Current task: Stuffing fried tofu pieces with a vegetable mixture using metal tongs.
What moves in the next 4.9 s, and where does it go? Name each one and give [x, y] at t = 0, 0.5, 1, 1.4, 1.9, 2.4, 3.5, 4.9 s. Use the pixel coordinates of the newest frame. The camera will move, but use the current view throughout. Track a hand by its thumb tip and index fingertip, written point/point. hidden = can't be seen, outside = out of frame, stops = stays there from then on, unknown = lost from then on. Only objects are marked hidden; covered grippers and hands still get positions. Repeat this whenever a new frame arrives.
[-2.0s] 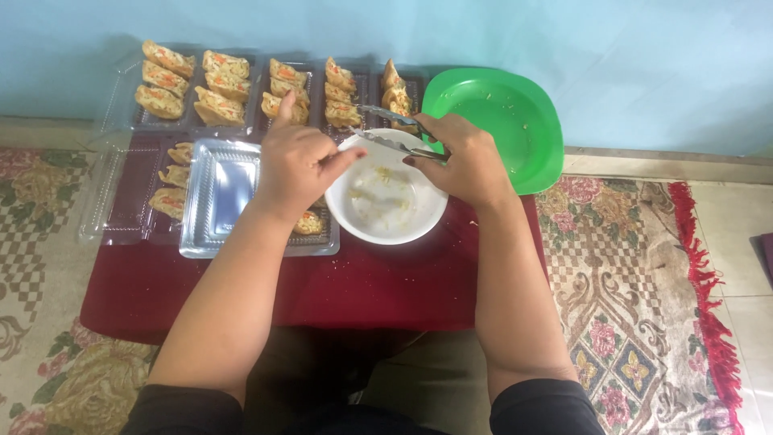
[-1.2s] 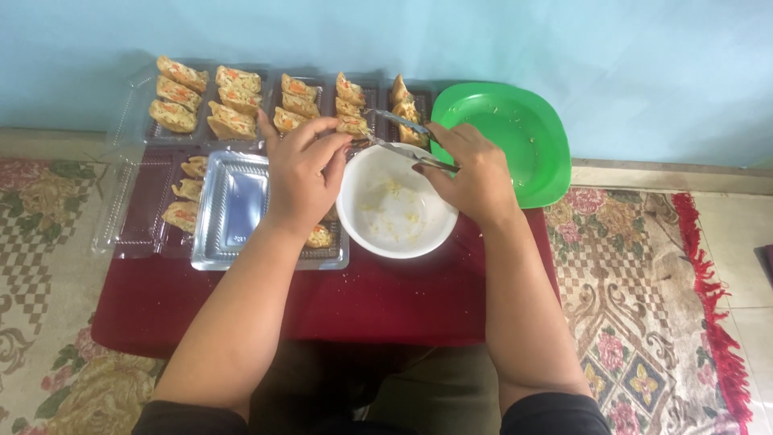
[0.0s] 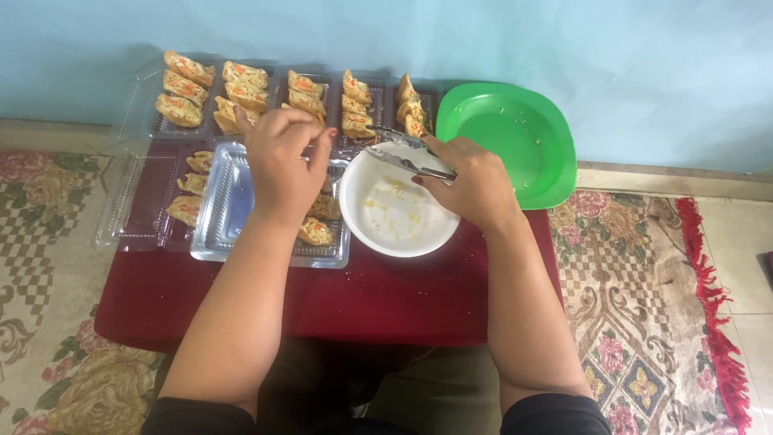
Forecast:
left hand: [332, 125]/[321, 138] [343, 165]/[346, 153] [310, 164]/[316, 157] [247, 143]/[249, 127] [242, 161]/[226, 137] [241, 161]/[226, 138] [231, 148]/[229, 133] [218, 147]/[210, 152]

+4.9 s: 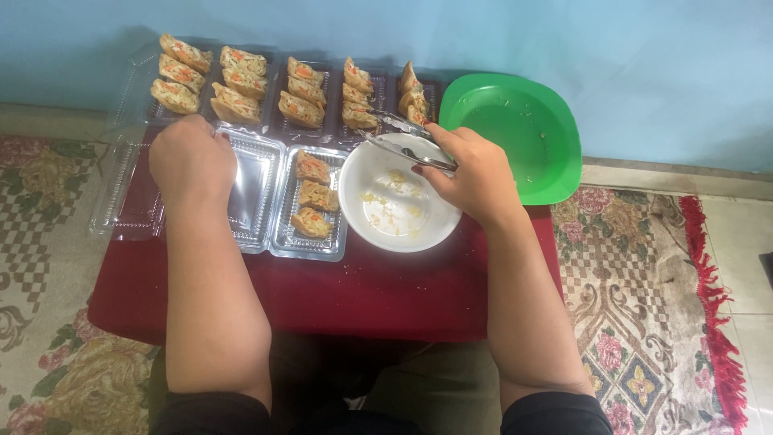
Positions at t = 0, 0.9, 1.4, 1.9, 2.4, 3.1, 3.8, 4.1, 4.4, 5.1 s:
metal tongs: [414, 143] [413, 142] [412, 143] [413, 144] [412, 144] [414, 145] [421, 148] [425, 147] [427, 135] [384, 111]
stuffed fried tofu piece: [301, 110] [301, 110] [301, 110] [301, 110] [301, 110] [301, 110] [307, 116] [308, 106] [341, 145] [378, 206]
left hand: [217, 136]/[209, 142] [262, 116]/[260, 108] [284, 117]/[274, 133] [293, 119]/[284, 137] [286, 125]/[282, 114] [270, 126]/[275, 96] [273, 118]/[286, 109] [292, 120]/[297, 93] [330, 156]/[344, 132] [374, 216]/[382, 201]
right hand: [420, 171]/[426, 127] [420, 171]/[425, 128] [418, 172]/[424, 129] [418, 174]/[426, 131] [417, 174]/[426, 130] [417, 172]/[425, 130] [423, 172]/[431, 132] [427, 170]/[436, 128] [427, 166]/[439, 124] [388, 120]/[407, 108]

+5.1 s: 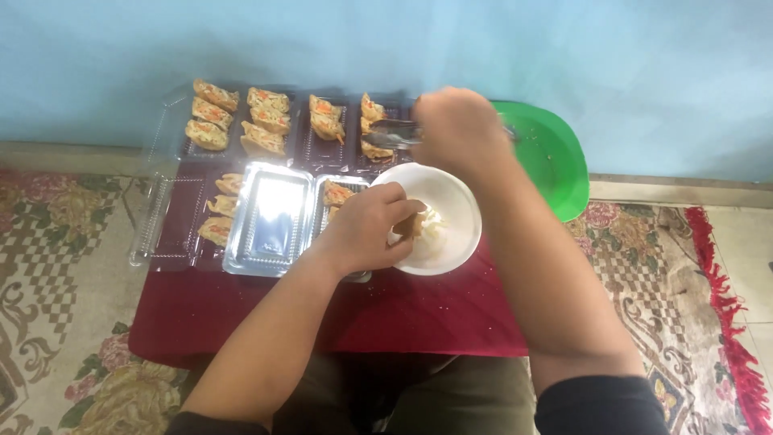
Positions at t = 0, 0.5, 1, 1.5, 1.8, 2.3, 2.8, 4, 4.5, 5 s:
metal tongs: [411, 134] [371, 91] [366, 93] [438, 114] [488, 202] [474, 194] [474, 189] [471, 187] [469, 192] [480, 191]
stuffed fried tofu piece: [409, 224] [407, 221] [405, 218] [403, 215] [402, 200] [398, 190] [407, 183] [401, 176] [407, 185] [409, 180]
left hand: [406, 233]/[413, 219] [407, 239]/[411, 216] [401, 237]/[403, 219] [401, 228]/[410, 200] [395, 214]/[412, 187] [392, 203]/[404, 175] [401, 188]/[411, 169] [402, 195]/[401, 154] [415, 208]/[414, 164] [407, 200]/[408, 158]
right hand: [414, 143]/[432, 131] [337, 114]/[346, 118] [331, 110]/[344, 114] [447, 134]/[448, 115] [496, 226]/[488, 194] [473, 207]/[471, 180] [474, 200]/[470, 173] [473, 200]/[473, 171] [469, 199]/[463, 177] [487, 203]/[481, 176]

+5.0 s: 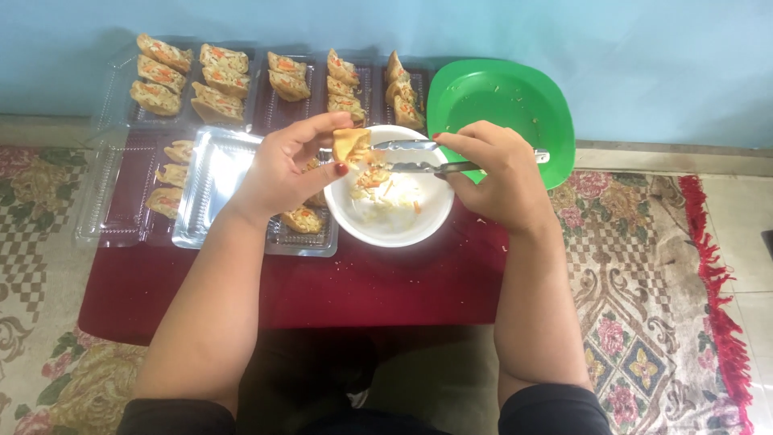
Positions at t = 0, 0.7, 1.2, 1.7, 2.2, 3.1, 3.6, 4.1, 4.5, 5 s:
metal tongs: [435, 157] [429, 156] [423, 156] [420, 160] [420, 159] [411, 159] [413, 162] [406, 161] [418, 168] [415, 178]
stuffed fried tofu piece: [351, 146] [361, 139] [351, 133] [353, 139] [355, 143] [345, 137] [348, 143] [349, 124] [351, 124] [360, 133]
left hand: [350, 168]/[350, 120] [363, 176]/[362, 116] [356, 171]/[339, 98] [354, 160]/[343, 98] [350, 148]/[335, 94] [359, 142]/[334, 97] [354, 152]/[336, 96] [338, 137]/[324, 84] [343, 146]/[324, 81] [367, 170]/[326, 83]
right hand: [445, 171]/[434, 140] [436, 176]/[431, 136] [429, 177]/[423, 134] [428, 181]/[418, 140] [425, 175]/[416, 144] [418, 175]/[412, 140] [418, 178]/[412, 145] [428, 190]/[418, 144] [439, 176]/[419, 178] [429, 177]/[419, 175]

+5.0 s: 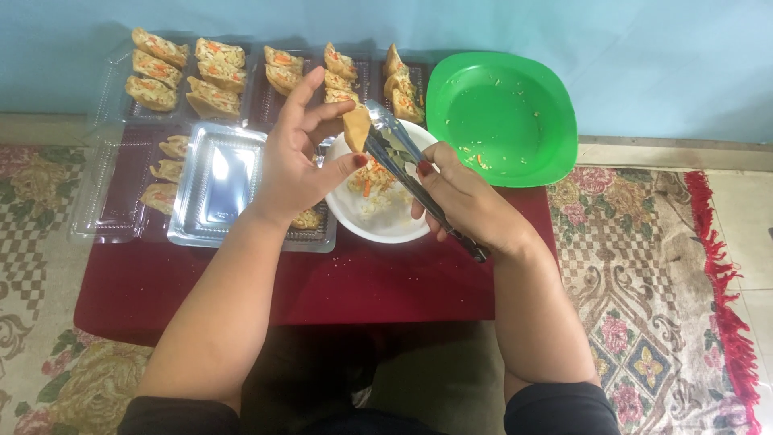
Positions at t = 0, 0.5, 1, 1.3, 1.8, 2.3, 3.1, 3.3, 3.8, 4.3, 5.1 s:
metal tongs: [413, 173] [411, 173] [413, 168] [412, 156] [436, 176] [423, 170] [432, 161] [426, 167] [432, 160] [437, 164] [441, 169]
stuffed fried tofu piece: [356, 127] [351, 122] [347, 122] [346, 119] [369, 144] [362, 141] [356, 138] [361, 144] [353, 135] stops
left hand: [364, 164]/[321, 76] [356, 158]/[318, 75] [340, 135]/[308, 72] [336, 137]/[314, 71] [365, 177]/[358, 108] [351, 165]/[342, 94] [341, 147]/[334, 87] [352, 160]/[340, 96] [335, 145]/[334, 90] [346, 163]/[347, 104] [342, 153]/[342, 102]
right hand: [427, 171]/[416, 169] [423, 171]/[417, 176] [429, 173]/[423, 178] [435, 174]/[428, 176] [461, 209]/[448, 160] [438, 196]/[432, 152] [451, 184]/[445, 147] [444, 189]/[434, 152] [460, 183]/[446, 144] [458, 188]/[447, 151] [451, 199]/[448, 155]

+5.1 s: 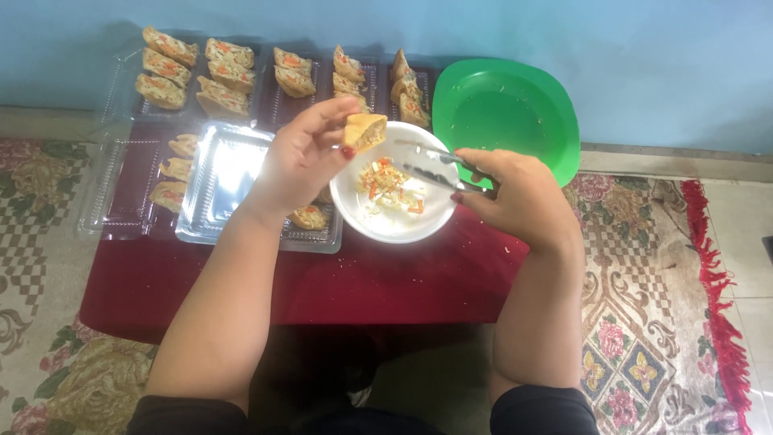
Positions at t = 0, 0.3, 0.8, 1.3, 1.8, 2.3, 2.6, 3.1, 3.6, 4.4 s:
metal tongs: [449, 170] [452, 177] [460, 162] [400, 150] [396, 136] [389, 133] [405, 135] [457, 144] [452, 155] [424, 153]
stuffed fried tofu piece: [365, 130] [351, 132] [349, 137] [351, 137] [352, 124] [350, 120] [347, 120] [351, 125] [357, 129] [364, 138]
left hand: [353, 152]/[354, 102] [327, 126]/[342, 97] [317, 116]/[344, 107] [320, 116]/[344, 109] [316, 122]/[335, 113] [315, 120]/[341, 108] [312, 115]/[341, 109] [320, 125]/[333, 94] [337, 146]/[341, 102] [355, 161]/[353, 108]
right hand: [459, 200]/[457, 157] [471, 209]/[460, 161] [480, 199]/[471, 150] [428, 168]/[416, 142] [421, 158]/[421, 135] [429, 152]/[405, 110] [446, 148]/[421, 111] [492, 164]/[470, 115] [490, 180]/[466, 135] [462, 159]/[432, 130]

